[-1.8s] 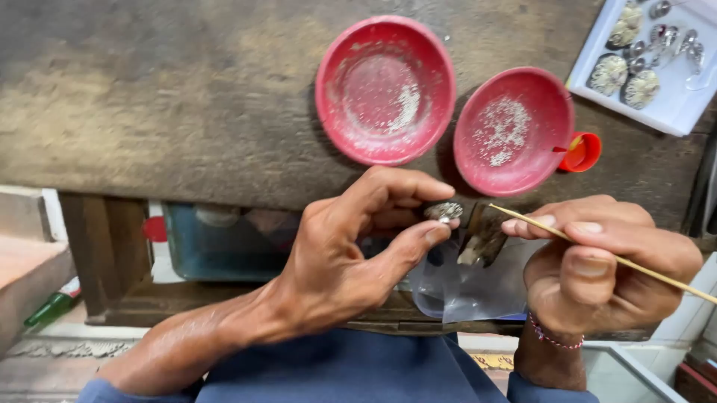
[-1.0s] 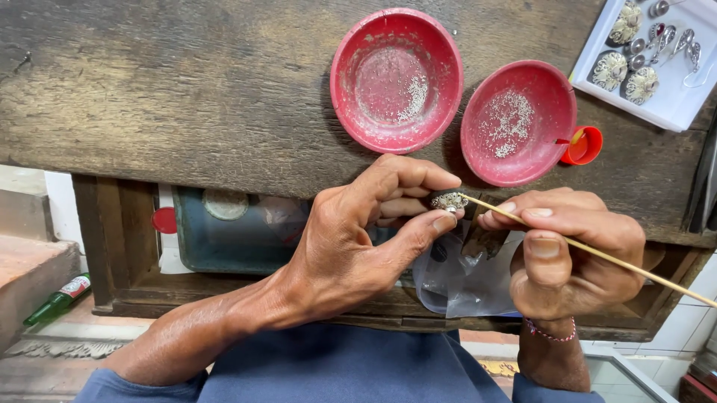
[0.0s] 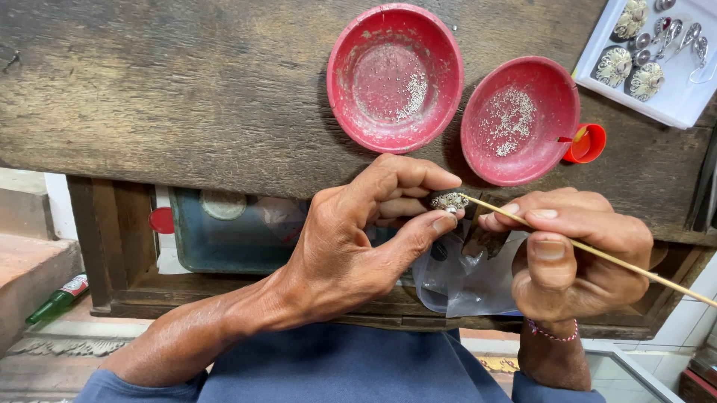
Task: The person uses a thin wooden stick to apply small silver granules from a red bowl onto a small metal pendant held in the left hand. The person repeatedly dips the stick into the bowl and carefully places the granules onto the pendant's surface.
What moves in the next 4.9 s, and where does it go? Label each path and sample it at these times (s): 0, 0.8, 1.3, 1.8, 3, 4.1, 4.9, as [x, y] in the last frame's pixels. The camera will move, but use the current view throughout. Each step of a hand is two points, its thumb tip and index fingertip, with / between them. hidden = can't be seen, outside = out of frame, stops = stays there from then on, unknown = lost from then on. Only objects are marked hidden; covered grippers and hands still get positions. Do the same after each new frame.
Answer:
thin wooden stick: [592, 251] [592, 247] [590, 243] [589, 242] outside [699, 228] [586, 289]
right hand: [548, 227]/[538, 214] [550, 227]/[540, 211] [551, 224]/[541, 212] [551, 223]/[544, 211] [679, 177]/[655, 175] [675, 186]/[651, 181] [534, 252]/[540, 236]

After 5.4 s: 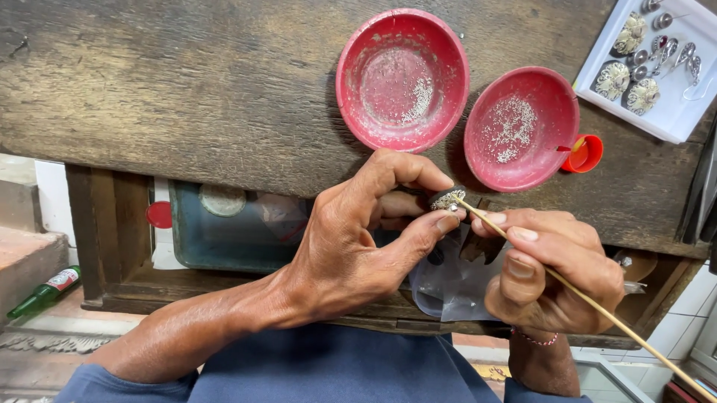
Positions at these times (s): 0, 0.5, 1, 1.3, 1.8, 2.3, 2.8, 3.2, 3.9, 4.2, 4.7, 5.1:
thin wooden stick: [575, 291] [574, 292] [569, 296] [574, 288] [581, 286] [582, 285] [583, 282] [582, 281] [586, 278] [584, 278] [587, 273] [596, 270]
right hand: [524, 253]/[524, 240] [523, 252]/[521, 241] [522, 257]/[516, 240] [528, 254]/[526, 238] [533, 255]/[536, 239] [532, 251]/[526, 234] [532, 253]/[532, 235] [534, 254]/[537, 237] [541, 251]/[534, 233] [542, 253]/[536, 232] [550, 247]/[539, 225] [563, 247]/[550, 221]

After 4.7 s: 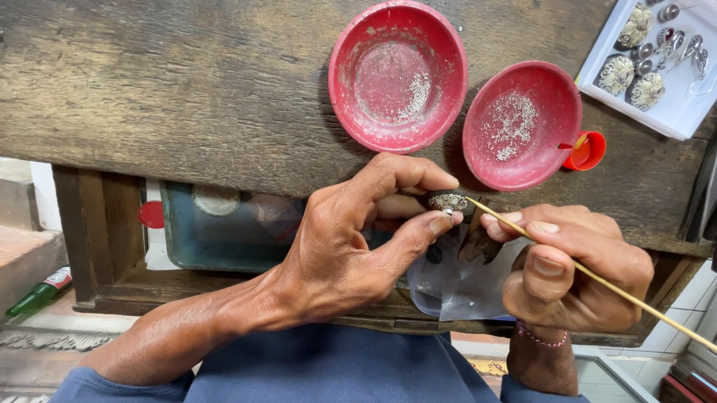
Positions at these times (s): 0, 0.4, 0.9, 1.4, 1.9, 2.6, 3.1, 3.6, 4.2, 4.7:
thin wooden stick: [592, 274] [601, 272] [716, 233] [710, 222] [693, 214] [595, 253] [594, 251] [592, 249] stops
right hand: [553, 247]/[541, 225] [567, 248]/[553, 221] [680, 180]/[631, 185] [668, 173]/[653, 176] [684, 181]/[662, 185] [562, 230]/[548, 218] [555, 223]/[541, 218] [550, 221]/[536, 219] [551, 223]/[537, 218] [555, 218]/[542, 216]

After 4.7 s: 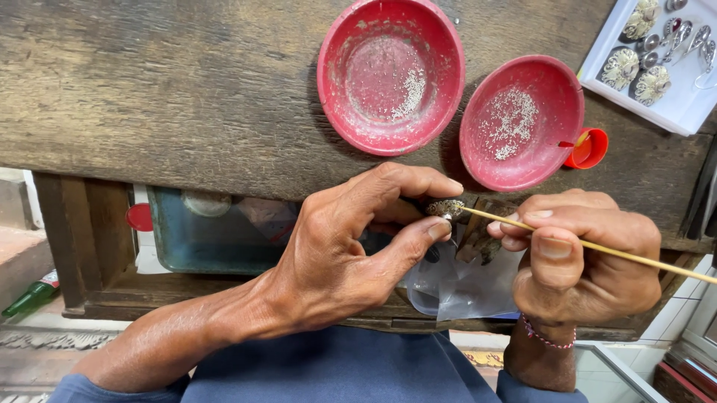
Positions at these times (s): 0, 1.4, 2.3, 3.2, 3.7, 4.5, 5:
thin wooden stick: [594, 246] [627, 218] [634, 214] [564, 203] [639, 223] [626, 218] [618, 212]
right hand: [555, 220]/[541, 217] [590, 186]/[581, 178] [631, 228]/[628, 152] [553, 177]/[532, 153] [611, 189]/[610, 159] [577, 181]/[574, 175] [572, 182]/[580, 176]

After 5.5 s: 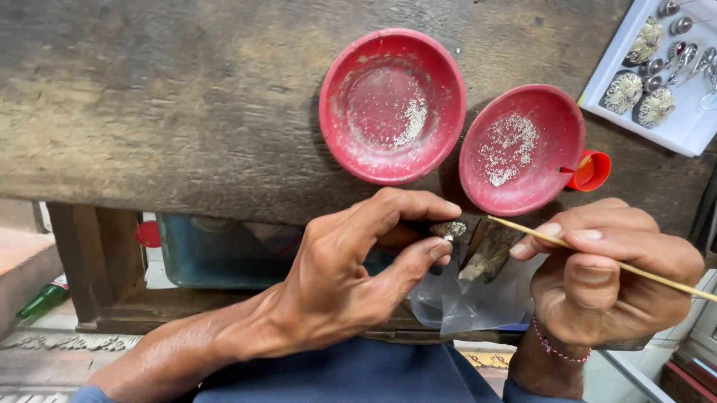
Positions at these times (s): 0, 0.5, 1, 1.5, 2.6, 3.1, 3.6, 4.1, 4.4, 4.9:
thin wooden stick: [614, 263] [598, 266] [597, 265] [595, 265] [597, 267] [595, 265] [656, 254] outside outside outside
left hand: [444, 246]/[450, 211] [442, 249]/[450, 216] [443, 252]/[450, 217] [440, 251]/[450, 217] [444, 253]/[450, 222] [441, 252]/[448, 220] [443, 255]/[445, 217] [439, 260]/[437, 221] [441, 259]/[441, 223] [441, 257]/[439, 216]
right hand: [594, 254]/[589, 240] [559, 254]/[556, 238] [552, 251]/[542, 236] [556, 252]/[545, 237] [552, 251]/[541, 237] [563, 254]/[555, 237] [651, 246]/[625, 229] [681, 224]/[669, 220] [689, 218]/[677, 214] [673, 202]/[657, 198]

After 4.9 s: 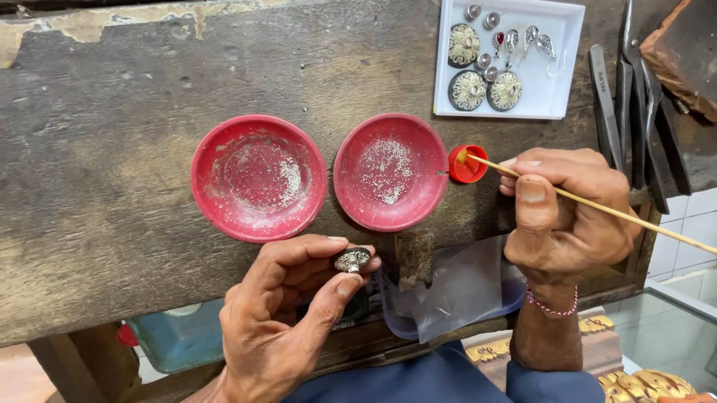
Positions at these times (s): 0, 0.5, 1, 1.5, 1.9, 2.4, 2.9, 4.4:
thin wooden stick: [593, 205] [593, 207] [498, 271] [489, 288] [489, 285] [487, 305] [496, 301] [507, 226]
right hand: [534, 171]/[529, 168] [538, 175]/[540, 170] [470, 266]/[465, 244] [446, 272]/[443, 253] [443, 271]/[433, 248] [434, 276]/[429, 264] [443, 275]/[440, 264] [460, 207]/[457, 199]

